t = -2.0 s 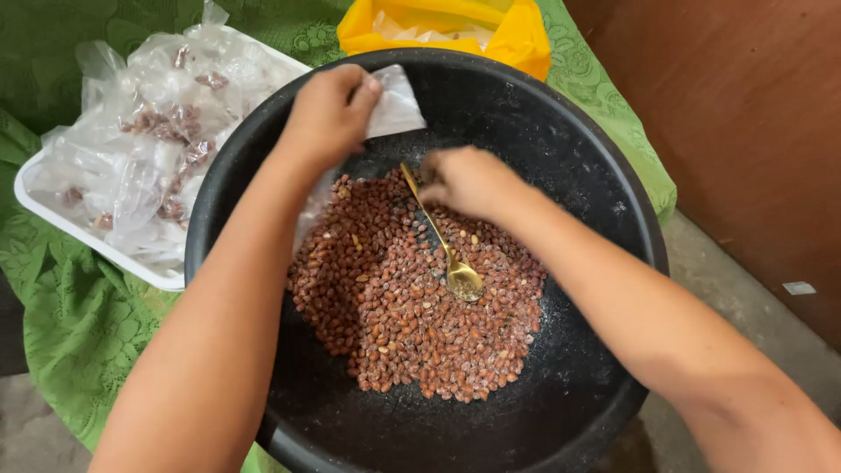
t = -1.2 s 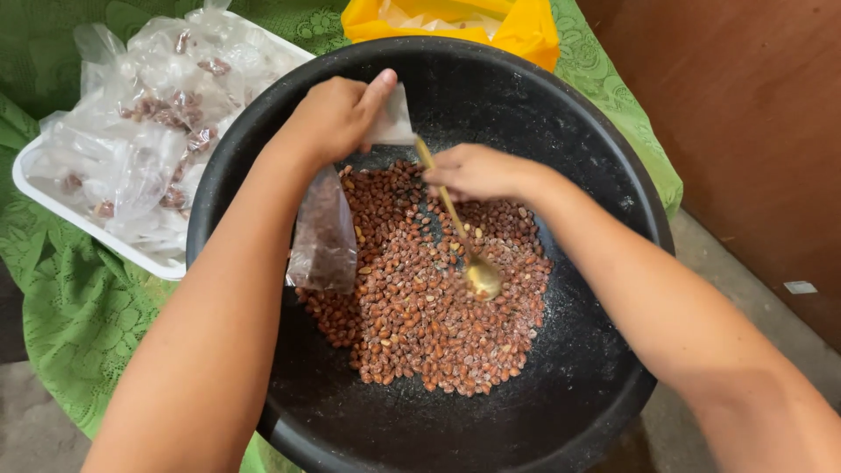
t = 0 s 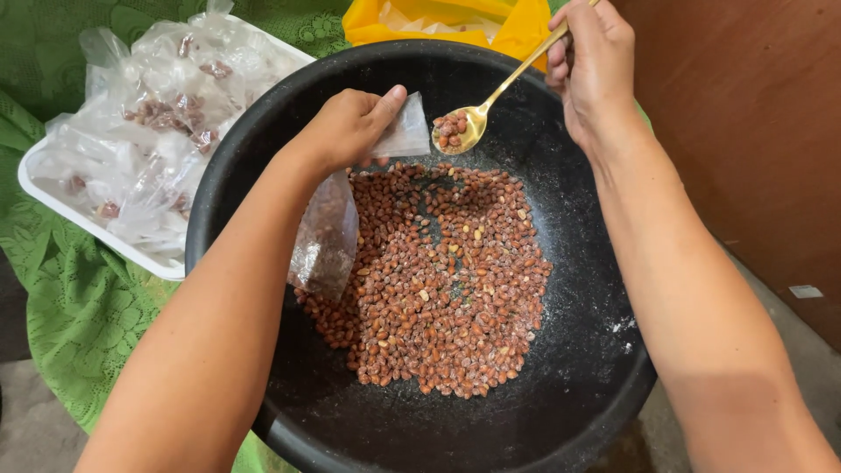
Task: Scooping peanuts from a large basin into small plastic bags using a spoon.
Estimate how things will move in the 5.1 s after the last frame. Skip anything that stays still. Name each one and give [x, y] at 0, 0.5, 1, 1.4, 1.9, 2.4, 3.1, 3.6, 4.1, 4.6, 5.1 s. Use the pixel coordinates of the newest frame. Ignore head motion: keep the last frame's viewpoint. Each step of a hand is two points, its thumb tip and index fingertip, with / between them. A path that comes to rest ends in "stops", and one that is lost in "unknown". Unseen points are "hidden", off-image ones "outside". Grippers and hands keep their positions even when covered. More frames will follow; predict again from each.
gold spoon: [513, 76] [510, 78] [508, 60] [519, 53] [489, 31] [445, 146] [517, 82] [502, 49] [487, 133] [437, 240] [437, 240]
small clear plastic bag: [339, 191] [340, 191] [341, 190] [344, 188] [360, 175] [353, 166] [350, 176] [357, 183] [357, 146] [374, 107] [441, 106]
left hand: [406, 91]/[385, 146] [405, 85]/[385, 142] [407, 89]/[388, 145] [405, 85]/[401, 141] [368, 40]/[421, 114] [344, 15]/[405, 89] [382, 39]/[365, 107] [384, 48]/[386, 125] [384, 23]/[395, 57] outside [448, 80]/[467, 62]
right hand: [565, 17]/[559, 26] [567, 16]/[561, 25] outside/[567, 15] [569, 10]/[555, 16] outside/[580, 3] [455, 94]/[445, 115] [563, 9]/[554, 22] outside [503, 71]/[488, 89] [421, 166]/[423, 180] [463, 38]/[466, 43]

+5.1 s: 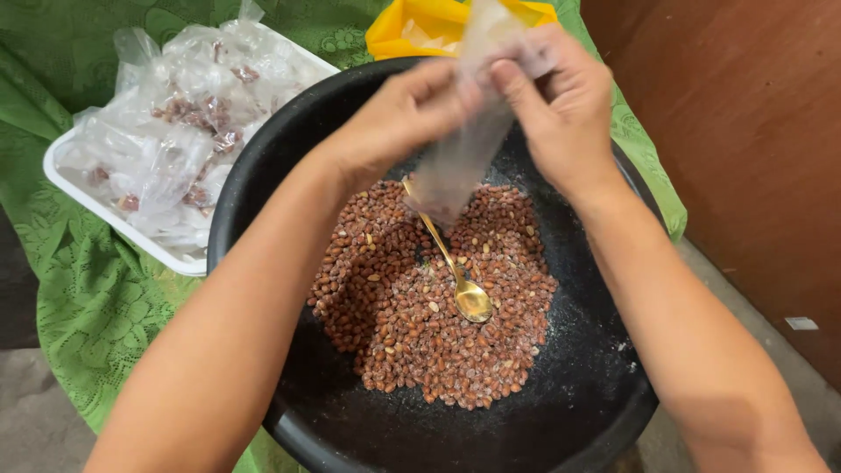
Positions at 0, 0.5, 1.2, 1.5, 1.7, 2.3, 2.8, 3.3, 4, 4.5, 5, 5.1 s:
small clear plastic bag: [467, 125] [463, 127] [439, 149] [437, 134] [461, 153] [443, 120] [457, 113] [455, 109] [221, 18] hidden hidden hidden
small clear plastic bag: hidden hidden hidden hidden hidden hidden hidden hidden hidden hidden [437, 53] [450, 35]
left hand: [477, 101]/[493, 86] [468, 132]/[462, 145] [451, 158]/[441, 159] [461, 91]/[460, 89] [481, 109]/[478, 113] [438, 114]/[444, 101] [461, 112]/[453, 113] [456, 84]/[465, 109] outside/[209, 14] [373, 133]/[337, 92] [380, 141]/[340, 84] [380, 140]/[342, 87]
right hand: [493, 63]/[495, 68] [531, 80]/[492, 40] [486, 114]/[487, 148] [432, 175]/[438, 196] [457, 139]/[451, 148] [438, 137]/[456, 129] [469, 109]/[477, 117] [476, 84]/[472, 92] [533, 64]/[529, 50] [468, 55]/[460, 40] [459, 55]/[458, 56] [470, 25]/[468, 21]

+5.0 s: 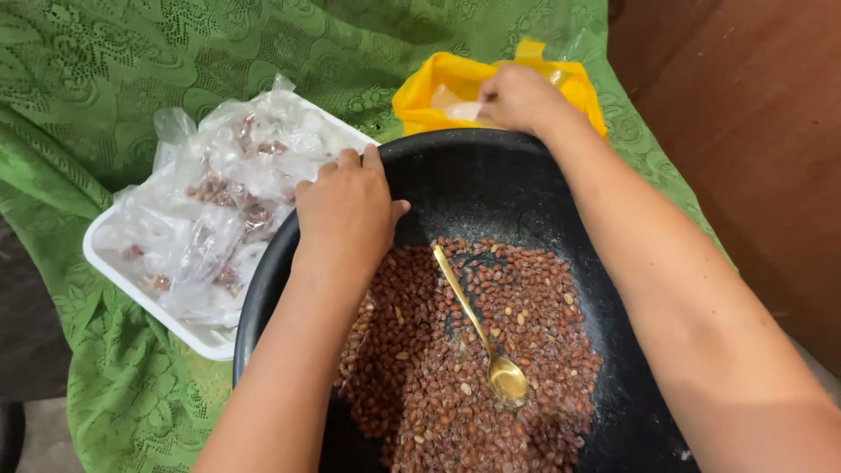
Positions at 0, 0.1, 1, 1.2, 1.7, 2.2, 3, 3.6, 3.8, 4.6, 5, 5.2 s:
gold spoon: [477, 326] [477, 326] [477, 326] [477, 326] [477, 326] [477, 326] [477, 326] [498, 284] [503, 298] [506, 245] [582, 168] [588, 162]
small clear plastic bag: [463, 109] [476, 95] [508, 64] [514, 87] [450, 208] [433, 207] [373, 260] [364, 251] [358, 255] [355, 254] [363, 259] [369, 259]
small clear plastic bag: hidden hidden [569, 88] [584, 194] [579, 293] [599, 328] [593, 336] stops
left hand: [407, 209]/[367, 155] [407, 207]/[370, 157] [413, 207]/[366, 149] [493, 182]/[437, 82] [424, 190]/[422, 195] [410, 182]/[412, 199] [426, 189]/[419, 188] [427, 157]/[423, 183] [434, 171]/[424, 199] [423, 170]/[417, 209] [437, 166]/[427, 205] [442, 170]/[431, 213]
right hand: [485, 111]/[483, 112] [496, 85]/[494, 80] [544, 56]/[541, 62] [499, 113]/[491, 109] [512, 227]/[514, 224] [491, 239]/[489, 226] [495, 230]/[494, 202] [471, 248]/[472, 246] [481, 250]/[484, 275] [512, 189]/[499, 202] [600, 133]/[596, 138] [606, 128]/[598, 135]

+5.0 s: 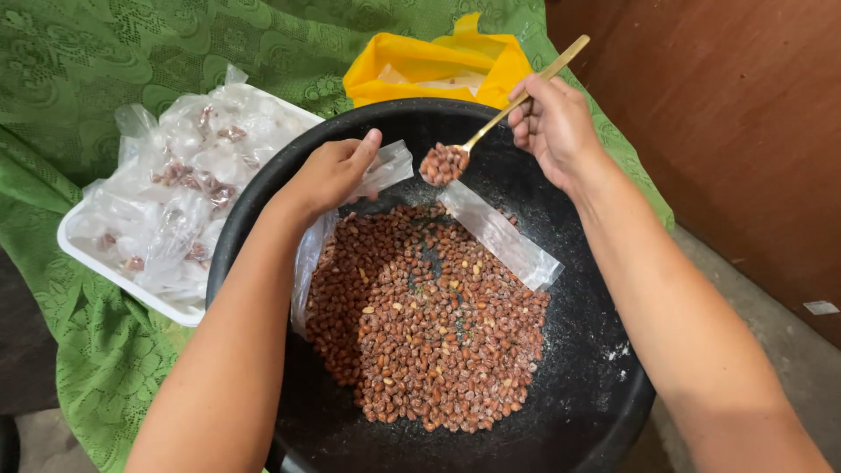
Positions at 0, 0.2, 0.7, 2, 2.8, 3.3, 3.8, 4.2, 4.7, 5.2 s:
gold spoon: [499, 117] [503, 111] [497, 107] [435, 267] [430, 283] stops
small clear plastic bag: [323, 226] [329, 225] [348, 224] [356, 168] [437, 150] [419, 173] [425, 149] [414, 153] [426, 143] [201, 92]
left hand: [380, 133]/[380, 174] [385, 136]/[384, 180] [402, 150]/[394, 172] [332, 87]/[376, 73] [445, 172]/[454, 189] [437, 196]/[428, 183] [414, 116]/[423, 128] [415, 143]/[403, 128] [441, 144]/[438, 161] [221, 96]/[180, 72]
right hand: [521, 90]/[518, 95] [525, 85]/[519, 91] [513, 86]/[505, 93] [426, 232]/[430, 245] [507, 60]/[516, 60] [471, 155]/[465, 168] [410, 188]/[408, 196] [407, 170]/[427, 142] [439, 136]/[446, 138] [478, 203]/[461, 190]

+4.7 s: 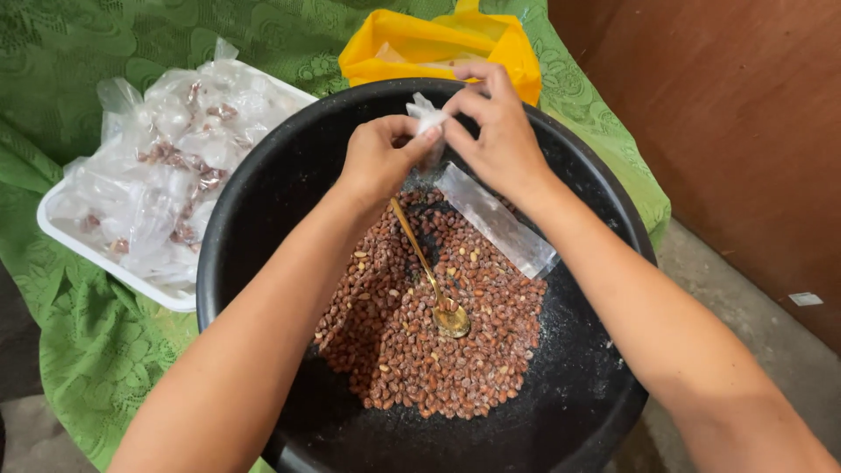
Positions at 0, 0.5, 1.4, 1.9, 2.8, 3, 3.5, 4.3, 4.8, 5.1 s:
gold spoon: [428, 271] [428, 271] [430, 274] [453, 258] [459, 266] [459, 267] [459, 260] [450, 272] stops
small clear plastic bag: [426, 129] [188, 70] hidden hidden hidden hidden hidden hidden hidden hidden
small clear plastic bag: [495, 221] [488, 227] [369, 155] [325, 164] [299, 63] [296, 66] [287, 74] stops
small clear plastic bag: hidden hidden hidden hidden hidden hidden [411, 43] [393, 202] [410, 160] [386, 145]
left hand: [441, 130]/[437, 147] [210, 75]/[165, 48] [390, 105]/[382, 109] [344, 75]/[360, 107] [289, 80]/[270, 46] [348, 2]/[345, 4] [393, 3]/[381, 24] [376, 228]/[368, 222] [415, 99]/[416, 100] [394, 79]/[397, 79]
right hand: [440, 122]/[447, 124] [476, 192]/[460, 178] [408, 248]/[421, 239] [425, 228]/[433, 225] [420, 257]/[432, 253] [422, 261]/[428, 253] [421, 257]/[432, 248] [482, 158]/[477, 163] [406, 158]/[402, 157] [410, 186]/[407, 177]

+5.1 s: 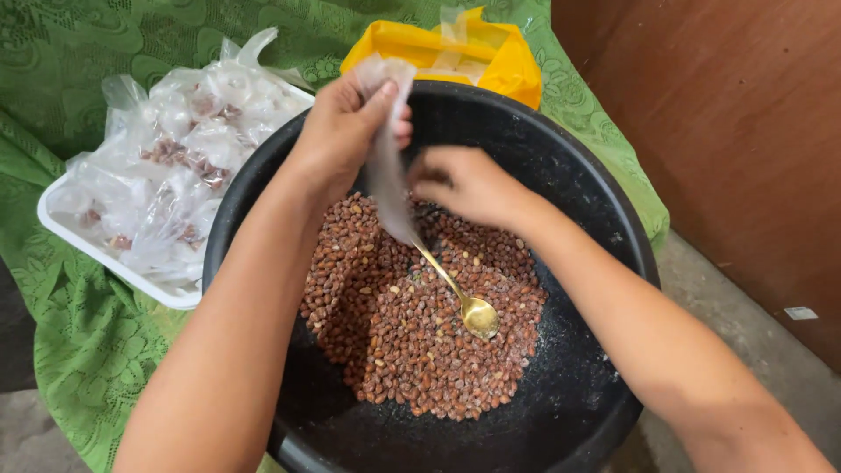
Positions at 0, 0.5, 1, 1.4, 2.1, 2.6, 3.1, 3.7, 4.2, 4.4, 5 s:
gold spoon: [447, 279] [453, 240] [469, 186] [472, 186] [467, 187] [479, 163] [440, 174] [481, 119] [481, 94] [490, 83] [486, 109]
small clear plastic bag: [388, 151] [330, 212] [356, 219] [358, 206] [339, 206] [316, 206] [317, 209] [315, 217] [340, 212] [343, 208] [379, 185]
left hand: [398, 86]/[400, 87] [393, 134]/[381, 160] [423, 161]/[413, 138] [408, 158]/[393, 143] [368, 161]/[379, 153] [362, 99]/[360, 144] [362, 98]/[364, 161] [368, 104]/[367, 178] [366, 97]/[406, 156] [364, 93]/[407, 150] [401, 75]/[431, 106]
right hand: [409, 192]/[407, 183] [432, 213]/[426, 210] [420, 157]/[427, 149] [422, 153]/[429, 148] [431, 126]/[419, 132] [485, 104]/[481, 122] [478, 128]/[460, 145] [559, 61]/[535, 77] [570, 38]/[539, 54] [587, 32]/[554, 45] [446, 121]/[450, 95]

